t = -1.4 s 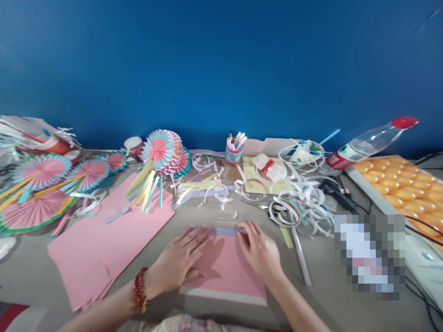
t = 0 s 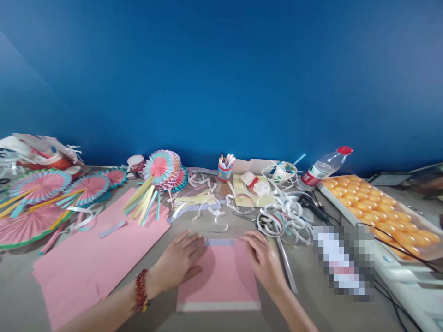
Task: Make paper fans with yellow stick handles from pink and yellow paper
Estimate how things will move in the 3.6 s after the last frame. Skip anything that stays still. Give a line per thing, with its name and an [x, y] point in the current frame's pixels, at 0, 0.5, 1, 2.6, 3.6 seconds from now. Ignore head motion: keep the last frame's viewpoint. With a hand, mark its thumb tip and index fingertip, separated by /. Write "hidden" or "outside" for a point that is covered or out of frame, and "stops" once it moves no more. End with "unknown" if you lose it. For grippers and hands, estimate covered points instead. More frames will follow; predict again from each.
left hand: [201, 265]/[209, 248] [195, 267]/[201, 246] [196, 298]/[205, 281] [196, 307]/[205, 272] [125, 216]/[121, 220]
right hand: [251, 243]/[239, 240] [249, 242]/[244, 241] [242, 269]/[235, 270] [264, 256]/[254, 244] [257, 255]/[251, 242]

